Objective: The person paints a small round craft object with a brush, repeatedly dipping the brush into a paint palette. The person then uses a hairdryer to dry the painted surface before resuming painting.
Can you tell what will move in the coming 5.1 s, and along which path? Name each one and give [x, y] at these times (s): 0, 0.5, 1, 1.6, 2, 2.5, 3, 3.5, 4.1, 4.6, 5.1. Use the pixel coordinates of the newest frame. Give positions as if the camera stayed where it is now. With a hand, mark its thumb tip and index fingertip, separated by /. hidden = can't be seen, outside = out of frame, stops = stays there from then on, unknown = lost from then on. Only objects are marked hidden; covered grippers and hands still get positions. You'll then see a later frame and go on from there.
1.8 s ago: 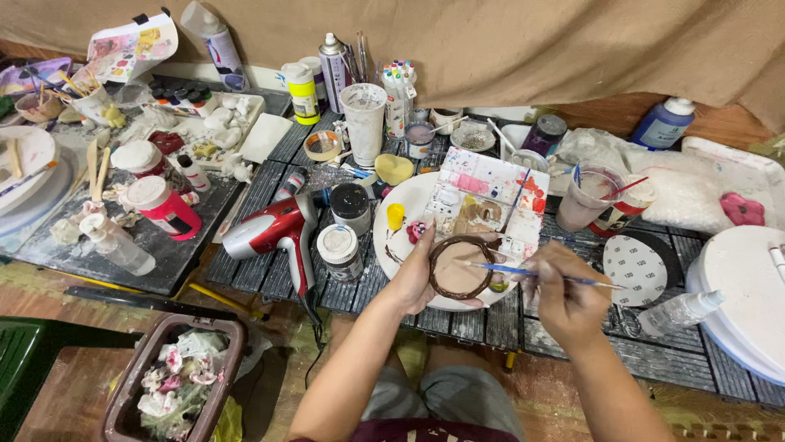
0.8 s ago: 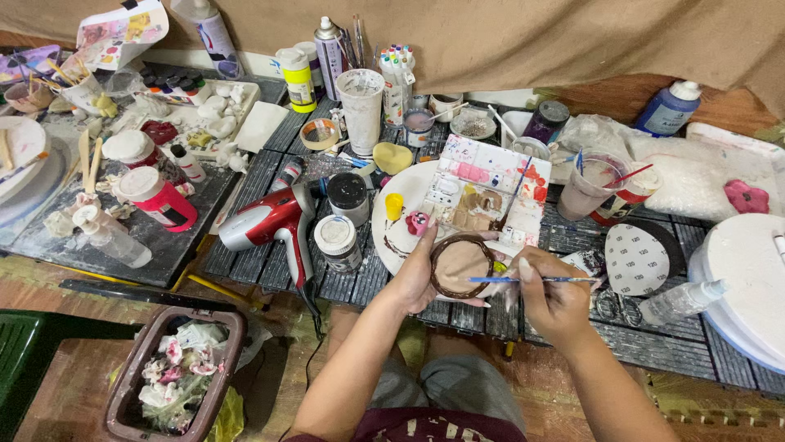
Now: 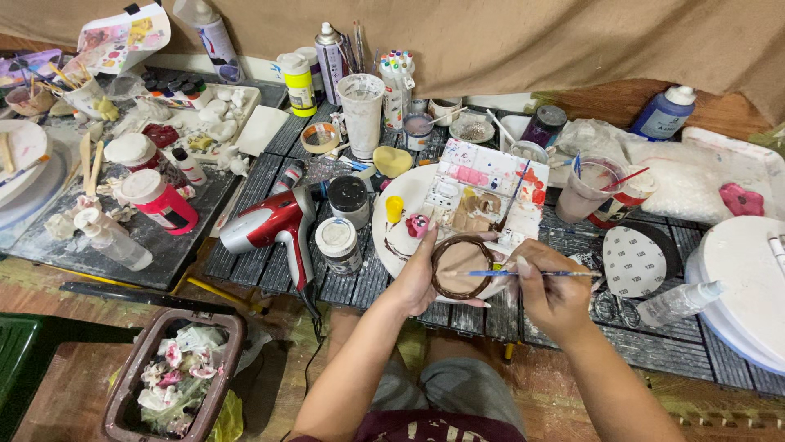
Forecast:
round beige craft piece with brown rim: [462, 268] [461, 269] [462, 270] [459, 269] [453, 268] [447, 267] [436, 270] [410, 257] [380, 272] [371, 282] [372, 283]
blue paintbrush with beige tip: [521, 273] [516, 271] [513, 264] [522, 274] [522, 291] [492, 333] [497, 326] [568, 303] [510, 267] [473, 245] [480, 237]
left hand: [433, 222]/[489, 237] [431, 223]/[486, 236] [429, 228]/[481, 239] [422, 226]/[476, 239] [417, 228]/[471, 237] [414, 234]/[464, 232] [402, 240]/[450, 232] [379, 240]/[408, 215] [349, 261]/[373, 233] [345, 271]/[366, 241] [345, 271]/[368, 242]
right hand: [519, 259]/[511, 268] [515, 264]/[509, 270] [512, 252]/[508, 260] [520, 265]/[515, 268] [528, 291]/[519, 285] [475, 337]/[492, 327] [483, 335]/[497, 321] [604, 321]/[586, 312] [518, 273]/[519, 268] [479, 262]/[478, 248] [490, 247]/[488, 238]

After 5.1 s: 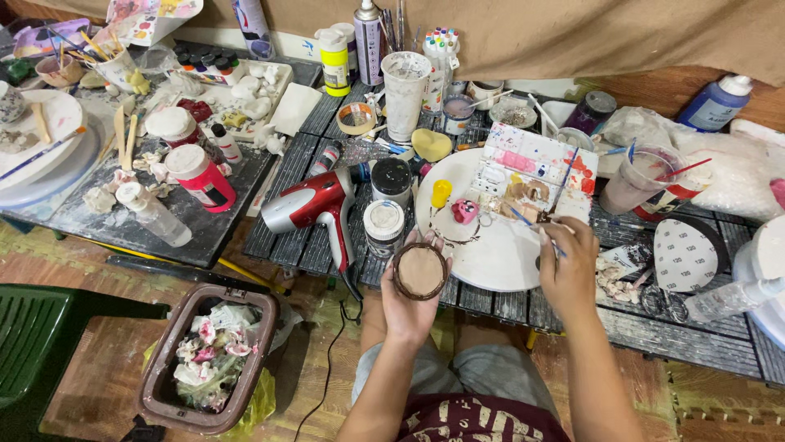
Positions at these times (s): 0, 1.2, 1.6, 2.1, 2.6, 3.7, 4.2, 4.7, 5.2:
round beige craft piece with brown rim: [420, 271] [427, 269] [428, 269] [427, 268] [427, 268] [429, 270] [427, 271] [442, 265] [465, 250]
blue paintbrush with beige tip: [534, 228] [554, 209] [548, 213] [546, 205] [540, 202] [552, 191] [562, 164] [562, 144] [550, 148]
left hand: [393, 258]/[415, 229] [400, 258]/[422, 232] [402, 258]/[424, 232] [403, 258]/[425, 232] [402, 258]/[424, 231] [403, 260]/[423, 234] [401, 262]/[424, 234] [414, 253]/[438, 226] [441, 239]/[462, 219]
right hand: [544, 238]/[541, 230] [565, 206]/[563, 204] [561, 211]/[561, 215] [559, 190]/[562, 197] [547, 207]/[552, 206] [572, 169]/[571, 171] [576, 140]/[571, 144] [581, 115]/[573, 132] [567, 120]/[565, 131]

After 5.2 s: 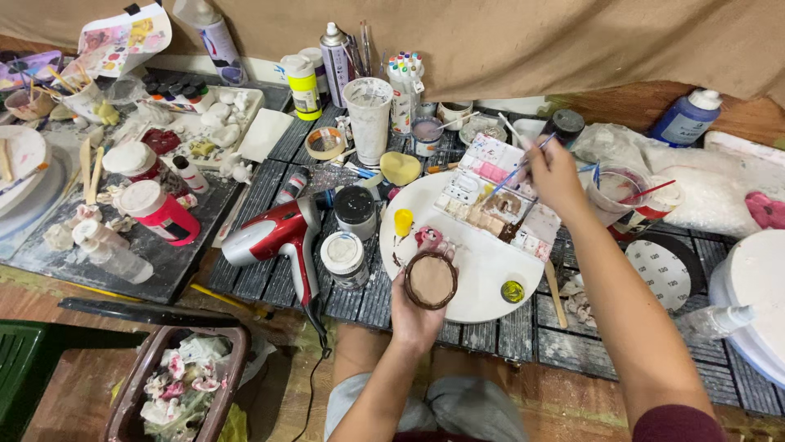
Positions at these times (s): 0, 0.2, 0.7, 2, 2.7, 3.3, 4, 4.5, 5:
round beige craft piece with brown rim: [430, 280] [432, 277] [429, 275] [429, 277] [428, 279] [436, 278] [450, 274] stops
blue paintbrush with beige tip: [513, 173] [510, 179] [507, 243] [520, 230] [510, 192] [543, 321] [504, 338] [509, 318] [494, 335]
left hand: [405, 270]/[426, 249] [406, 268]/[429, 245] [405, 263]/[430, 241] [403, 267]/[428, 243] [402, 268]/[426, 243] [407, 261]/[441, 237] [422, 260]/[449, 233] stops
right hand: [527, 145]/[527, 156] [526, 149]/[525, 161] [496, 244]/[508, 244] [542, 217]/[532, 230] [528, 161]/[524, 172] [568, 334]/[566, 329] [501, 349]/[511, 340] [521, 337]/[520, 333] [499, 340]/[500, 338]

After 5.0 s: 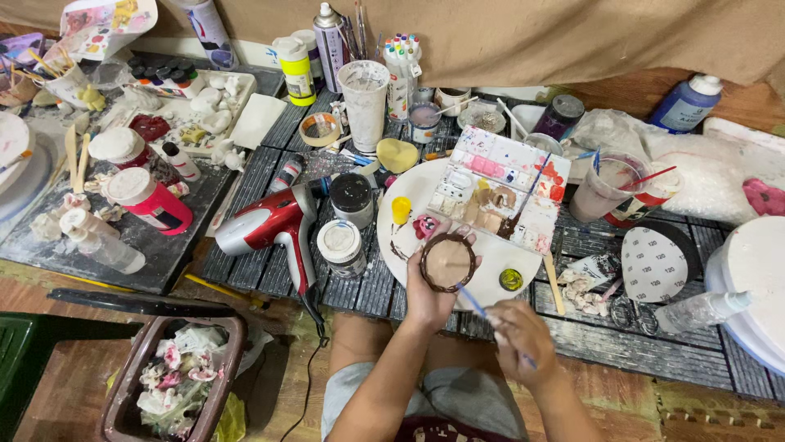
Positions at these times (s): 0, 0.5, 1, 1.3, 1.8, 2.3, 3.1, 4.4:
blue paintbrush with beige tip: [491, 322] [490, 322] [497, 305] [501, 307] [484, 321] [499, 321] [508, 276] [501, 313]
right hand: [496, 327]/[497, 324] [503, 327]/[497, 324] [508, 322]/[503, 317] [511, 318]/[509, 314] [493, 323]/[496, 324] [505, 327]/[500, 321] [522, 283]/[521, 279] [506, 317]/[506, 317]

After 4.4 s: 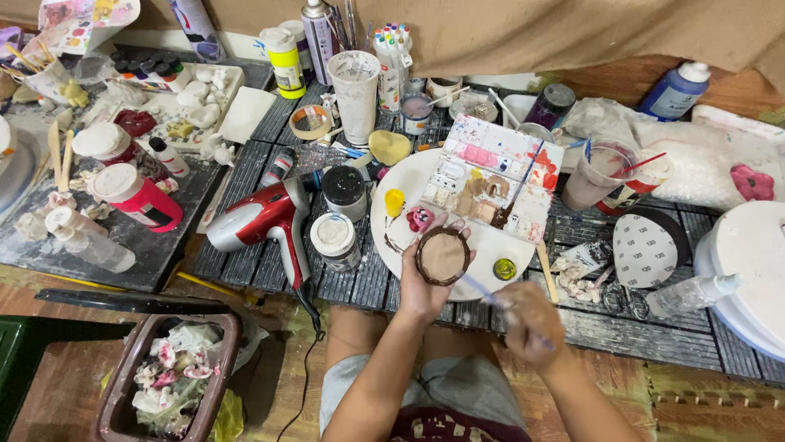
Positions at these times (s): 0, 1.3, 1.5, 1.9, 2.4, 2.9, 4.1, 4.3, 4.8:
blue paintbrush with beige tip: [498, 304] [488, 319] [505, 297] [500, 308] [500, 309] [487, 305] [516, 256] [505, 261] [520, 267]
right hand: [504, 307]/[503, 308] [496, 319]/[499, 317] [508, 312]/[501, 307] [505, 314]/[497, 312] [504, 313]/[502, 309] [485, 305]/[491, 308] [531, 251]/[528, 258] [520, 255]/[521, 261] [533, 267]/[534, 267]

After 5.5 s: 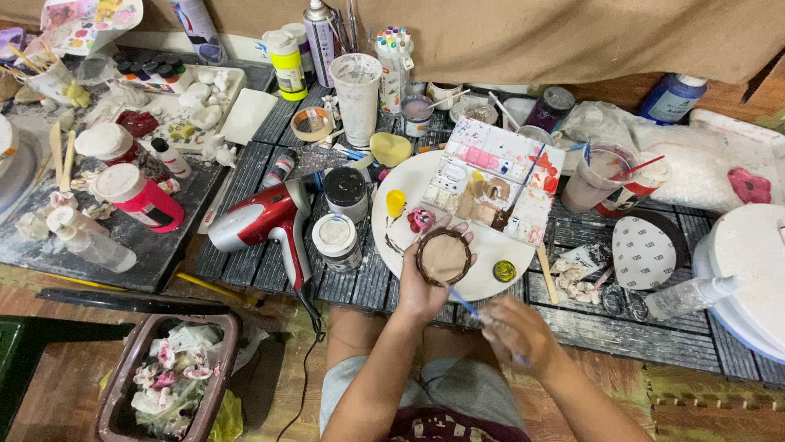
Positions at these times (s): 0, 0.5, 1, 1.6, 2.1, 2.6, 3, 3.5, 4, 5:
blue paintbrush with beige tip: [481, 319] [515, 288] [515, 272] [523, 269] [516, 284] [507, 295] [518, 295] [492, 320] [506, 297] [498, 280]
left hand: [420, 239]/[449, 218] [418, 238]/[449, 217] [422, 236]/[457, 222] [423, 236]/[457, 221] [426, 236]/[461, 221] stops
right hand: [487, 317]/[490, 316] [536, 292]/[531, 297] [529, 268]/[531, 274] [532, 267]/[534, 270] [514, 291]/[516, 290] [512, 310]/[523, 306] [524, 309]/[519, 310] [499, 319]/[498, 313] [500, 307]/[505, 304] [516, 277]/[517, 282]

